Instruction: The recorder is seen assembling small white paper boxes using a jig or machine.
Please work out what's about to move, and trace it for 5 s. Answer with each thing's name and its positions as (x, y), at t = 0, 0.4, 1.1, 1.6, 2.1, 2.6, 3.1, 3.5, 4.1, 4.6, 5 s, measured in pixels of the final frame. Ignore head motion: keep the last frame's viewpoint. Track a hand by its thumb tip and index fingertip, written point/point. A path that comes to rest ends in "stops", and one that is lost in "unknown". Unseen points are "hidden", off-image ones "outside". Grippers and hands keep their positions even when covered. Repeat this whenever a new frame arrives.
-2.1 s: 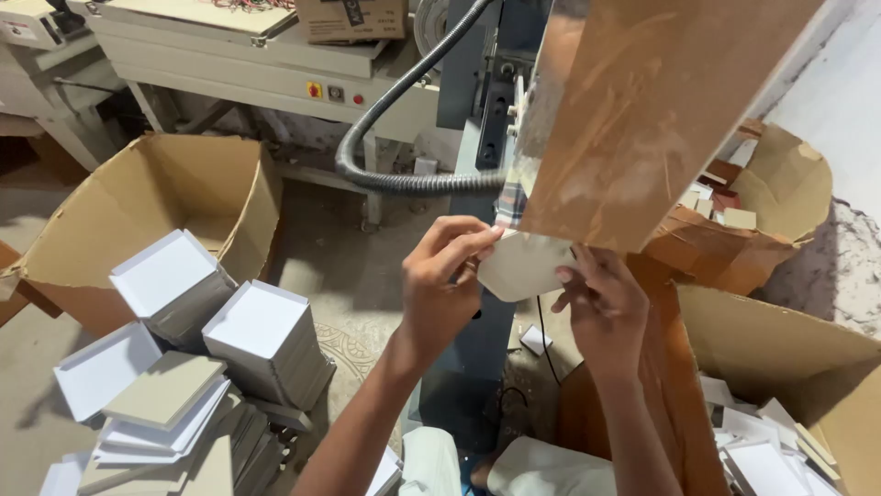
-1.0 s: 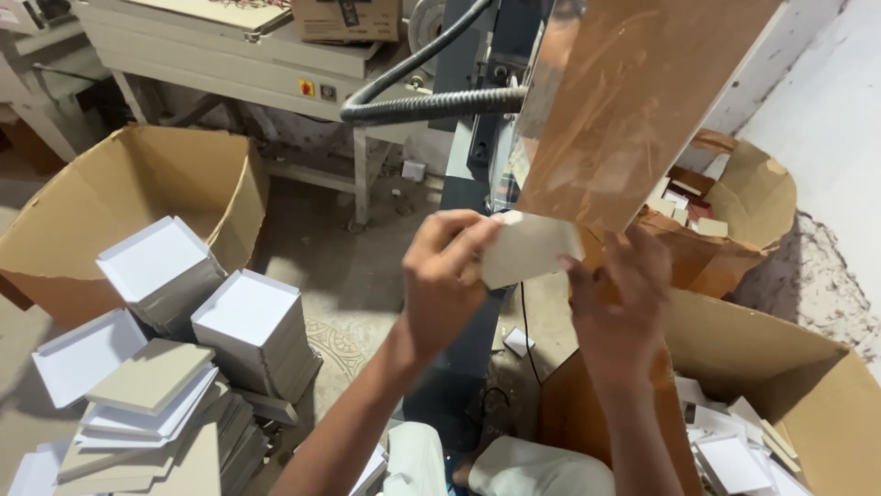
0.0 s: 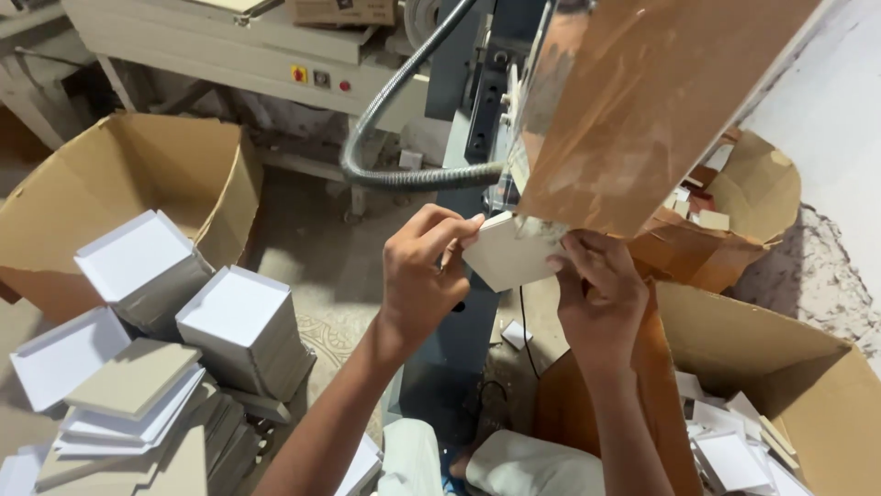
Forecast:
small white paper box: (515, 251) (513, 263) (580, 487) (594, 483) (702, 471) outside stops
small white paper box: (361, 466) (361, 466) (361, 466) (361, 466) (361, 466) (342, 471) (539, 399) (530, 266) (571, 267) (528, 258) (532, 268)
left hand: (459, 238)/(478, 217) (479, 276)/(463, 221) outside/(490, 387) outside/(496, 381) outside/(434, 411) outside (481, 366)/(479, 351) (477, 243)/(497, 219) (524, 273)/(539, 260) (473, 242)/(500, 219) (484, 240)/(501, 215)
right hand: (556, 259)/(561, 237) (550, 291)/(555, 267) outside/(662, 386) outside/(726, 419) outside outside (535, 396)/(556, 343) (558, 274)/(564, 242) (574, 279)/(588, 244) (563, 261)/(567, 238) (571, 271)/(573, 237)

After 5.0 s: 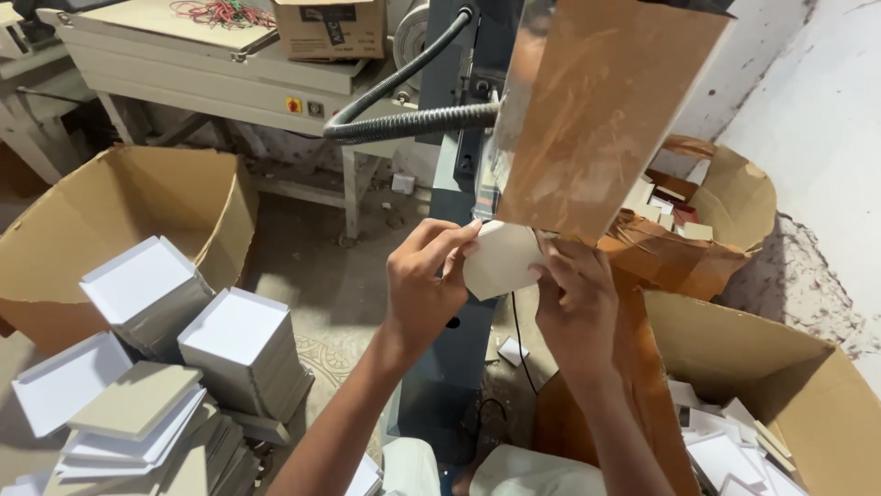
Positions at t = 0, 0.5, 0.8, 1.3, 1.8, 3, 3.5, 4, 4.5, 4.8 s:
small white paper box: (502, 258) (516, 240) (501, 250) (508, 300) (540, 425) outside stops
small white paper box: (365, 477) (365, 477) (365, 477) (365, 477) (365, 477) (331, 470) (336, 475) (420, 462) (497, 268) (497, 264)
left hand: (464, 240)/(477, 215) (482, 243)/(498, 222) (447, 243)/(469, 219) (475, 318)/(444, 234) outside/(461, 323) outside outside (390, 474)/(393, 456) (465, 246)/(465, 222) (461, 241)/(477, 224)
right hand: (544, 267)/(544, 235) (542, 266)/(547, 234) (537, 261)/(544, 231) (538, 324)/(540, 299) outside/(622, 388) unknown

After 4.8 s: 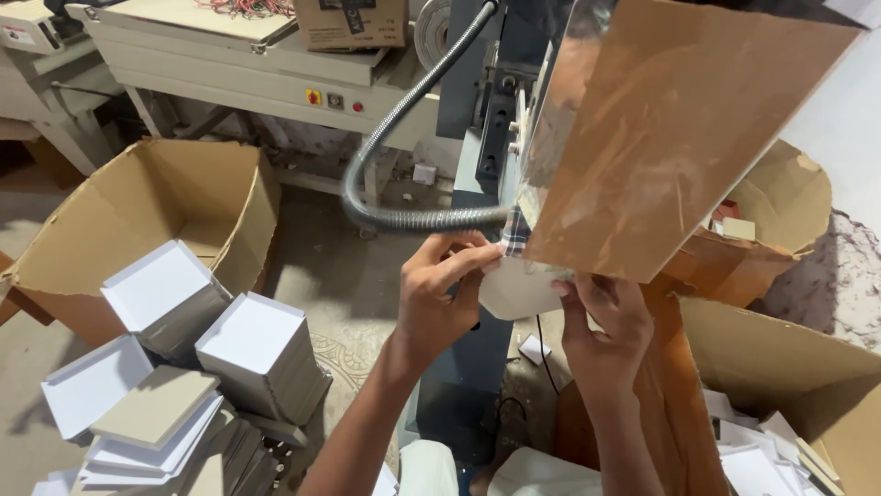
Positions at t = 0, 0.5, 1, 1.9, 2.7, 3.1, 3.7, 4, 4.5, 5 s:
small white paper box: (523, 285) (536, 267) (527, 301) (552, 296) (533, 335) outside outside outside outside outside
small white paper box: outside outside outside outside outside outside outside outside outside (356, 488)
left hand: (483, 260)/(501, 243) (495, 276)/(510, 268) (468, 281)/(485, 261) (510, 286)/(520, 274) (490, 342)/(465, 257) (478, 468)/(456, 345) outside/(499, 407) outside/(493, 407) outside/(495, 430) outside
right hand: (562, 282)/(572, 262) (563, 284)/(583, 249) (571, 291)/(574, 265) (560, 294)/(575, 259) (564, 350)/(568, 325) (596, 488)/(601, 490) outside outside/(576, 495) outside/(668, 463) outside

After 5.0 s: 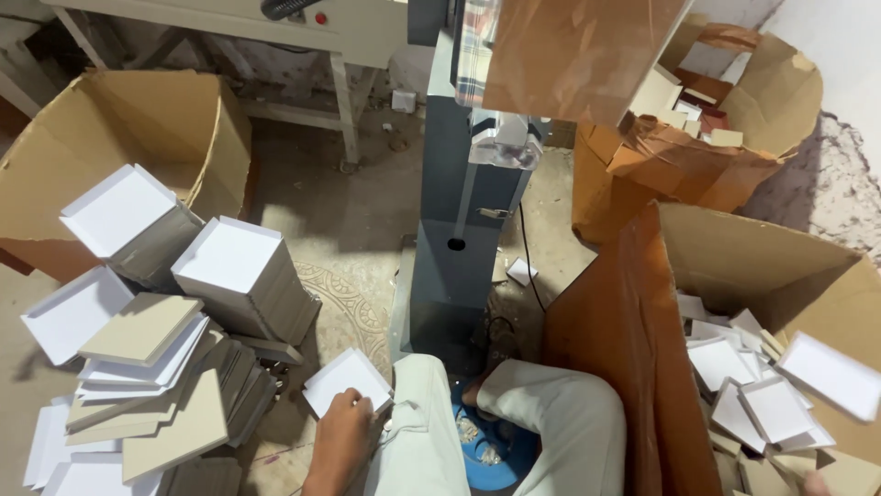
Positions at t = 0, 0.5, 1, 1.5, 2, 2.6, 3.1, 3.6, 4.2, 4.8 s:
small white paper box: (831, 375) (740, 417) stops
small white paper box: (346, 384) (373, 385) (498, 186) (493, 165) (495, 158) (522, 172) (500, 165) (492, 162) (495, 182) (514, 286)
left hand: (379, 417)/(368, 408) (368, 401)/(369, 392) (460, 181)/(455, 149) (460, 151)/(468, 124) (443, 153)/(461, 115) (501, 191)/(511, 176) (460, 149)/(465, 114) (444, 137)/(458, 111) (444, 166)/(458, 138) (456, 368)/(435, 191)
right hand: outside/(747, 469) (565, 406)/(575, 373) (533, 203)/(567, 161) (537, 176)/(547, 153) (536, 173)/(548, 142) (533, 209)/(537, 168) (542, 174)/(543, 157) (534, 175)/(545, 146) (543, 184)/(554, 159) (527, 348)/(531, 348)

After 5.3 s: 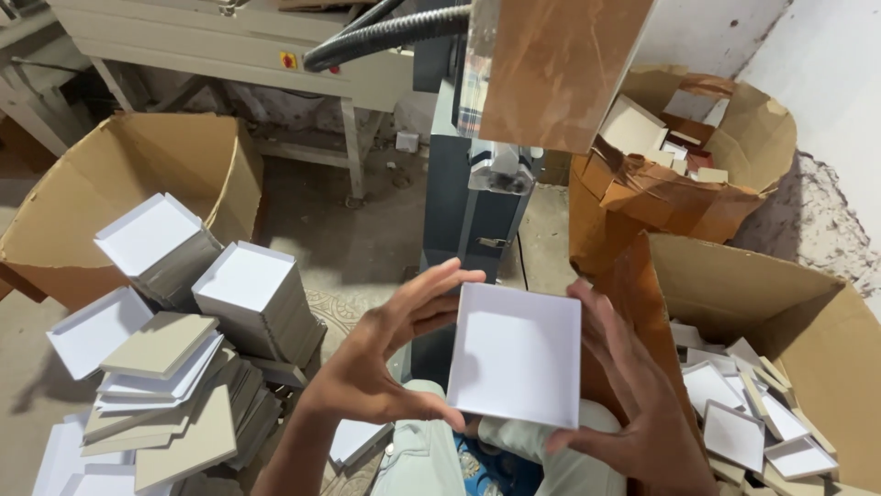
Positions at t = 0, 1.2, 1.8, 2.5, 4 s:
small white paper box: (516, 354) (797, 443) hidden hidden hidden
small white paper box: (355, 438) (355, 401) (494, 186) (485, 190) (484, 192)
left hand: (453, 441)/(447, 263) (368, 439)/(364, 414) (456, 177)/(456, 147) (447, 187)/(460, 156) (445, 190)/(459, 171)
right hand: (545, 440)/(600, 291) (571, 471)/(587, 424) (520, 202)/(542, 164) (529, 207)/(536, 173) (535, 203)/(532, 179)

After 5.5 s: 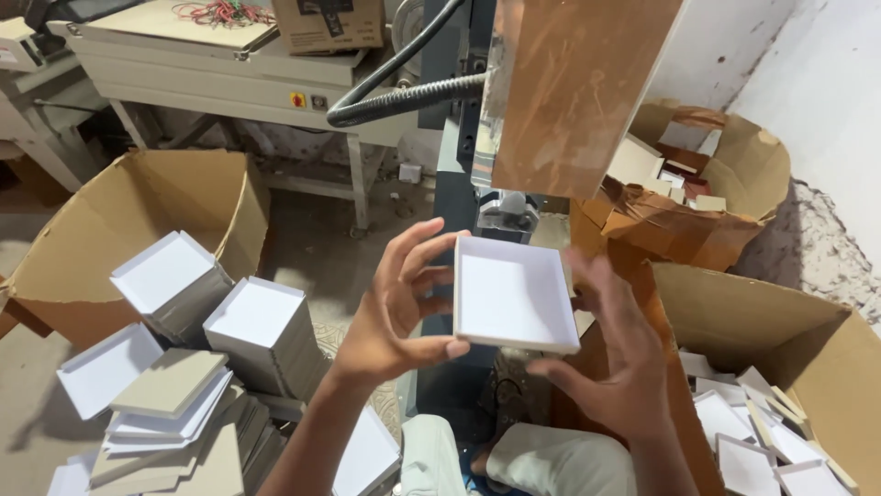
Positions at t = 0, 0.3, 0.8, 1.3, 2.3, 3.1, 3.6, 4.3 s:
small white paper box: (513, 295) (523, 311) (625, 347) hidden hidden hidden hidden hidden
small white paper box: (366, 452) (366, 452) (366, 452) (352, 445) (354, 439) (498, 220) (493, 219) (491, 232)
left hand: (466, 350)/(438, 221) (471, 372)/(444, 237) (484, 394)/(458, 304) (365, 465)/(360, 453) (368, 469)/(365, 461) (465, 214)/(473, 190) (460, 211)/(472, 189) (445, 248)/(459, 227)
right hand: (530, 368)/(603, 257) (566, 404)/(618, 242) (626, 429)/(720, 316) (723, 489)/(731, 471) (607, 454)/(618, 428) (531, 232)/(539, 205) (527, 236)/(536, 207) (532, 256)/(541, 231)

